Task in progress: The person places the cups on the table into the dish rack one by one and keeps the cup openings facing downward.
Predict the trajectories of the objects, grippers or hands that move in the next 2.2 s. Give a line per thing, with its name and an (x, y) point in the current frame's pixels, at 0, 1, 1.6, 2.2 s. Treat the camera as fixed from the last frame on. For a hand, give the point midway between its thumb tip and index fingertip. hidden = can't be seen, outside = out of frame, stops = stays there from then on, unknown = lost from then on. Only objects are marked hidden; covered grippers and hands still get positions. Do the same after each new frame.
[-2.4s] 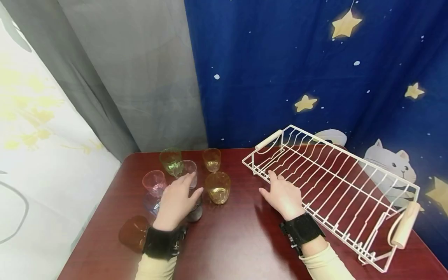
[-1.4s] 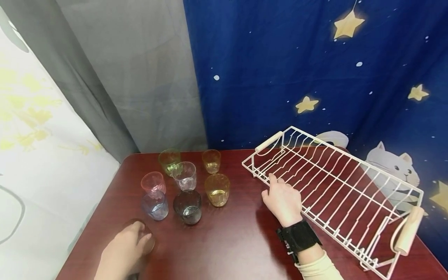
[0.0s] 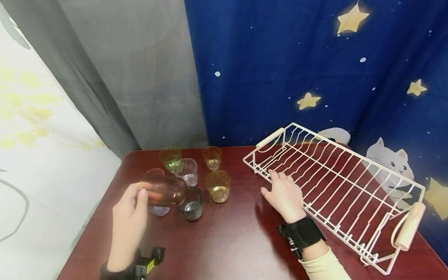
brown glass cup: (164, 191) (222, 187) (228, 189) (236, 181)
left hand: (154, 188) (216, 184) (223, 185) (226, 187)
right hand: (270, 179) (242, 180) (236, 186) (242, 174)

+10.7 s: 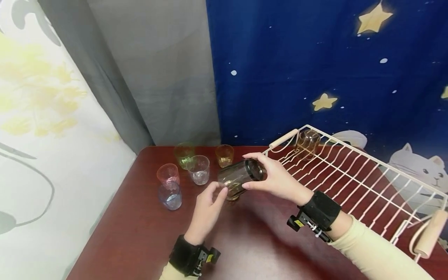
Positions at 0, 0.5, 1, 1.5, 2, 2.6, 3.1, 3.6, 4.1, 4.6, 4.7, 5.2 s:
dark gray glass cup: (242, 176) (258, 165) (276, 154) (298, 146) (317, 149) (327, 152) (327, 154) (325, 155) (325, 156) (325, 155) (326, 155) (329, 156)
left hand: (230, 189) (215, 185) (188, 187) (181, 189) (181, 193) (181, 193) (182, 194) (181, 198) (180, 199) (181, 199) (180, 199) (179, 195)
right hand: (247, 171) (260, 159) (279, 148) (301, 142) (320, 143) (331, 146) (331, 149) (328, 149) (327, 148) (328, 147) (329, 146) (323, 136)

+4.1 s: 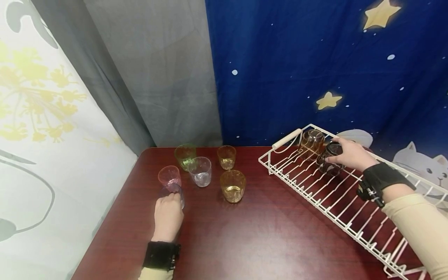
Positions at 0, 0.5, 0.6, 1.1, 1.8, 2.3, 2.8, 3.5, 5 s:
blue glass cup: (174, 194) (173, 194) (173, 194) (174, 196) (178, 191) (185, 184) (204, 183) (232, 187) (247, 180)
left hand: (181, 202) (182, 202) (182, 202) (180, 198) (184, 191) (189, 185) (204, 185) (230, 189) (242, 189)
right hand: (332, 149) (333, 148) (334, 146) (328, 136) (295, 138) (272, 152) (256, 168) (242, 184) (254, 178)

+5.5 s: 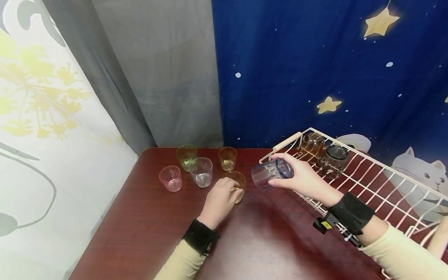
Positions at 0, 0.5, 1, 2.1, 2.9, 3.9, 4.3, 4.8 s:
blue glass cup: (272, 173) (303, 161) (335, 169) (351, 174) (348, 174) (355, 177) stops
large yellow glass cup: (237, 186) (233, 182) (233, 181) (232, 180) (231, 180) (228, 185) (230, 179) (244, 182)
right hand: (274, 169) (308, 156) (339, 166) (358, 173) (355, 173) (349, 157) (310, 162) (276, 175)

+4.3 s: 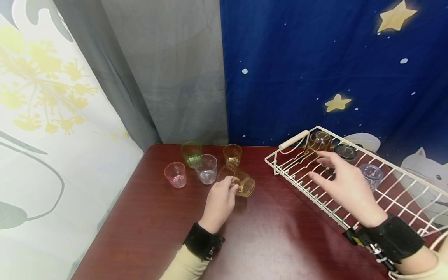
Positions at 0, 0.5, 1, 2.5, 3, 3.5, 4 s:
large yellow glass cup: (237, 180) (249, 181) (256, 185) (271, 175) (300, 164) (341, 162) (377, 171)
left hand: (241, 184) (245, 183) (251, 186) (243, 178) (208, 169) (189, 173) (186, 174)
right hand: (317, 162) (282, 175) (272, 181) (282, 170) (311, 159) (349, 155) (386, 162)

